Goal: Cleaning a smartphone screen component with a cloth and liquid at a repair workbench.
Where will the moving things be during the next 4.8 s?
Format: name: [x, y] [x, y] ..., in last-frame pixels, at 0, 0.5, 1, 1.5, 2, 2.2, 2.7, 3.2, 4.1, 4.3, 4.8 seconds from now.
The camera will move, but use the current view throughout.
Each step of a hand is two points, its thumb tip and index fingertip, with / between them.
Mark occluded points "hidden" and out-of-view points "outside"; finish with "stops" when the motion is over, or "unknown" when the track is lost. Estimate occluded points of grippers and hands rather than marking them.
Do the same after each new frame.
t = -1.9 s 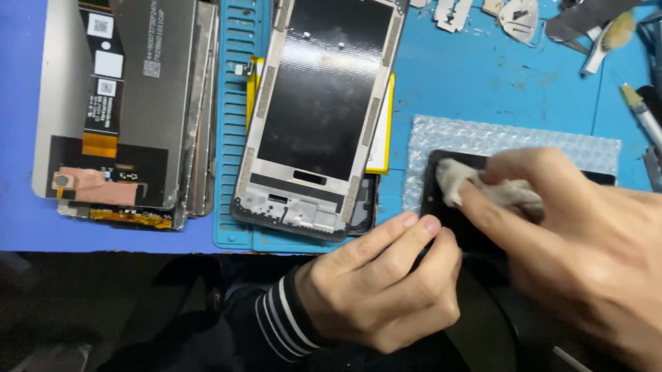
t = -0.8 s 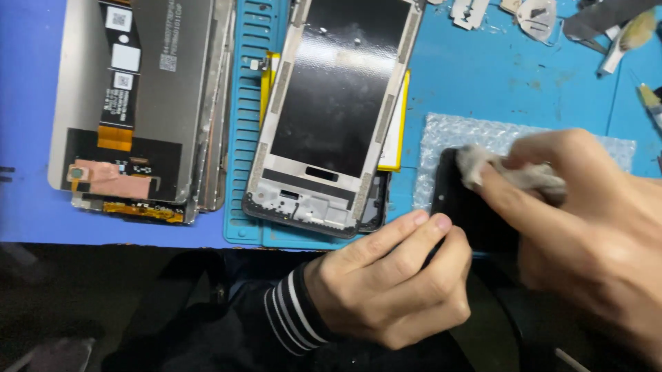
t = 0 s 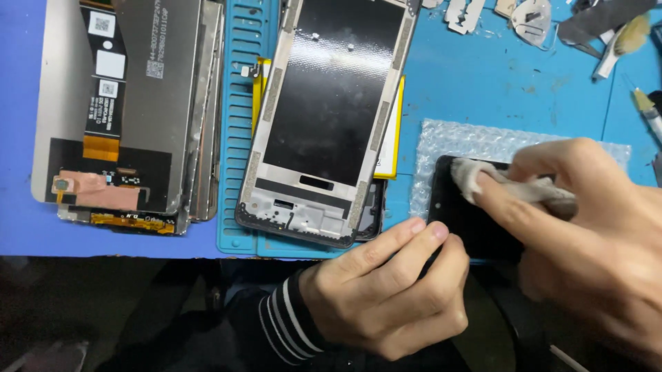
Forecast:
grey-white cleaning cloth: [502, 184] [512, 177] [513, 178] [503, 189] [503, 188] [493, 189] [505, 191] [473, 186] [461, 200] [457, 209] [454, 205]
left hand: [456, 263]/[455, 272] [454, 261]/[453, 272] [452, 256]/[449, 271] [451, 261]/[452, 273] [449, 267]/[448, 276] [452, 265]/[449, 277] [456, 264]/[452, 276] [456, 278]/[452, 277] [454, 277]/[455, 281] [453, 280]/[455, 283] [452, 282]/[456, 282]
right hand: [540, 237]/[480, 187] [541, 247]/[480, 181] [533, 231]/[476, 177] [529, 242]/[474, 186] [515, 221]/[464, 187] [525, 242]/[463, 190] [526, 248]/[468, 197] [508, 234]/[457, 183] [498, 226]/[467, 194] [497, 234]/[456, 197] [489, 240]/[459, 204]

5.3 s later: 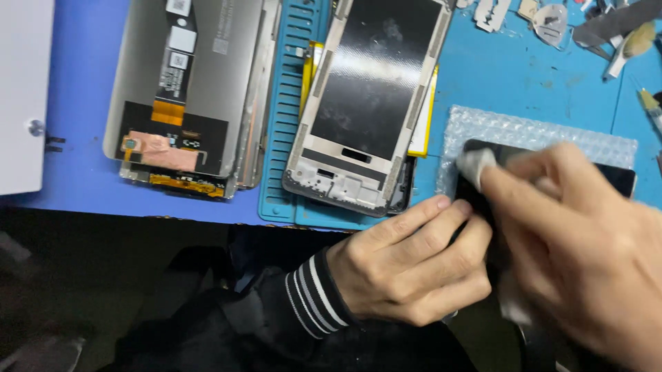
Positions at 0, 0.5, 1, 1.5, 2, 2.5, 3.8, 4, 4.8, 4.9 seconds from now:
grey-white cleaning cloth: [480, 165] [478, 157] [492, 149] [496, 155] [484, 172] [486, 178] [497, 181] [506, 209] [518, 179] [537, 248]
left hand: [479, 249]/[482, 250] [479, 248]/[482, 249] [479, 246]/[478, 250] [480, 241]/[484, 246] [479, 242]/[490, 241] [478, 245]/[489, 244] [480, 250]/[499, 247] [480, 249]/[500, 248] [487, 246]/[505, 249] [486, 253]/[509, 252]
right hand: [511, 211]/[481, 177] [508, 209]/[478, 166] [520, 208]/[482, 157] [531, 224]/[491, 154] [513, 219]/[489, 158] [521, 219]/[489, 158] [534, 228]/[501, 171] [545, 248]/[505, 183] [556, 253]/[522, 181] [561, 300]/[523, 240]

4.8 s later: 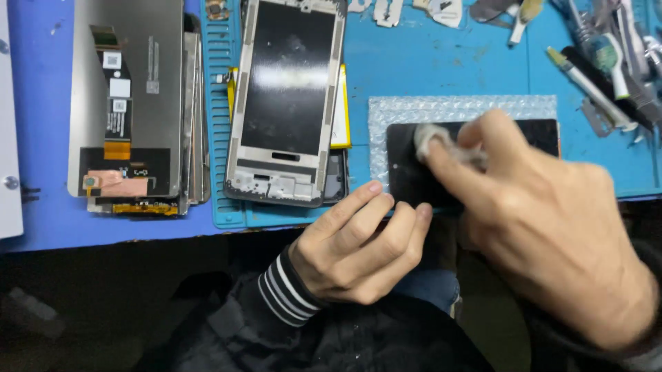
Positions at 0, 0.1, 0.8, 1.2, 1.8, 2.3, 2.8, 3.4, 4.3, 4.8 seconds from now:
grey-white cleaning cloth: [443, 146] [477, 203] [417, 334] [328, 336] [309, 277] [281, 327] outside outside [162, 338] [213, 285]
clear plastic spray bottle: hidden hidden hidden hidden outside [193, 69] outside [368, 350] outside outside
left hand: [420, 208]/[432, 207] [420, 214]/[435, 208] outside/[397, 339] [342, 369]/[324, 363] [320, 286]/[300, 297] [267, 341]/[277, 332] outside outside [123, 322]/[167, 325] [184, 283]/[221, 275]
right hand: [494, 204]/[444, 147] [512, 246]/[461, 198] [428, 350]/[422, 345] [367, 281]/[329, 227] outside unknown

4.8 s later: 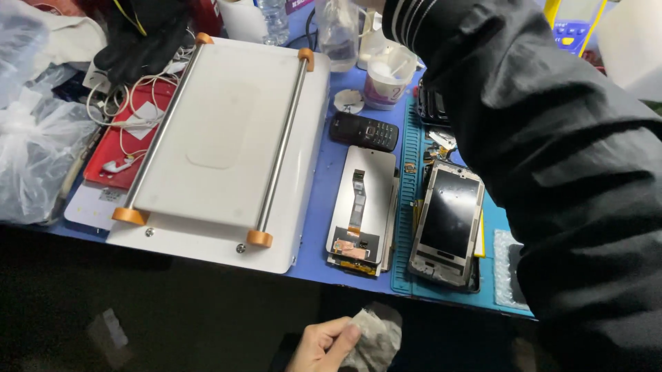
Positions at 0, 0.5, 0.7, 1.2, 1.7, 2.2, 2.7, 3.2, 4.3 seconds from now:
grey-white cleaning cloth: [372, 339] [426, 367] outside outside outside [600, 366] outside [592, 264] [569, 267]
clear plastic spray bottle: [380, 57] [348, 52] [348, 52] [348, 52] hidden hidden hidden hidden hidden
left hand: [357, 332]/[374, 333] [416, 365]/[427, 369] outside outside/[523, 366] [584, 370]/[574, 354] outside [602, 322]/[617, 310] [577, 312]/[596, 300] [559, 309]/[586, 295]

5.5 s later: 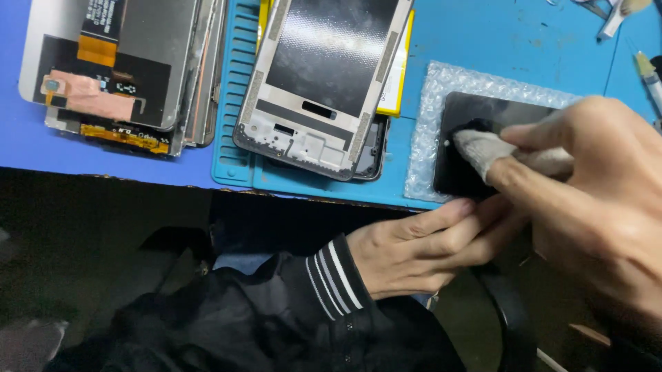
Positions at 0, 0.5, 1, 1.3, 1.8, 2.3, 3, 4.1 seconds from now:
grey-white cleaning cloth: [502, 155] [491, 153] [511, 174] [502, 161] [489, 167] [515, 160] [512, 157] [477, 171]
right hand: [503, 191]/[493, 187] [494, 181]/[494, 163] [513, 197]/[488, 169] [514, 193]/[513, 160] [505, 204]/[489, 196] [504, 178]/[513, 146] [513, 182]/[510, 150] [496, 189]/[505, 154]

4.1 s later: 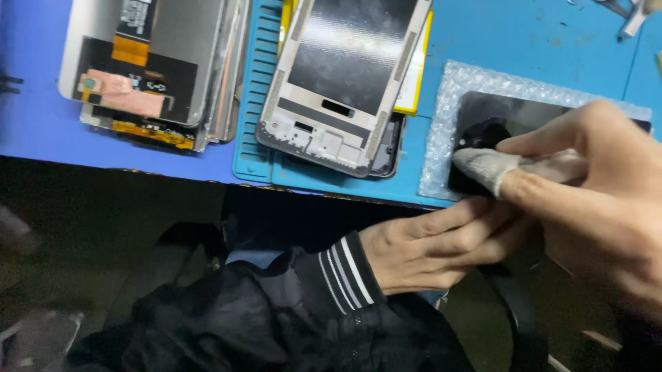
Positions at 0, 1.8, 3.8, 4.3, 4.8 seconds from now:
grey-white cleaning cloth: [505, 168] [511, 187] [544, 193] [554, 187] [565, 198]
left hand: [476, 227]/[534, 222] [480, 236]/[509, 230] [495, 237]/[517, 226] [498, 235]/[516, 222] [489, 229]/[530, 220]
right hand: [526, 186]/[534, 152] [546, 218]/[523, 188] [522, 196]/[516, 187] [542, 231]/[529, 185] [570, 233]/[545, 184]

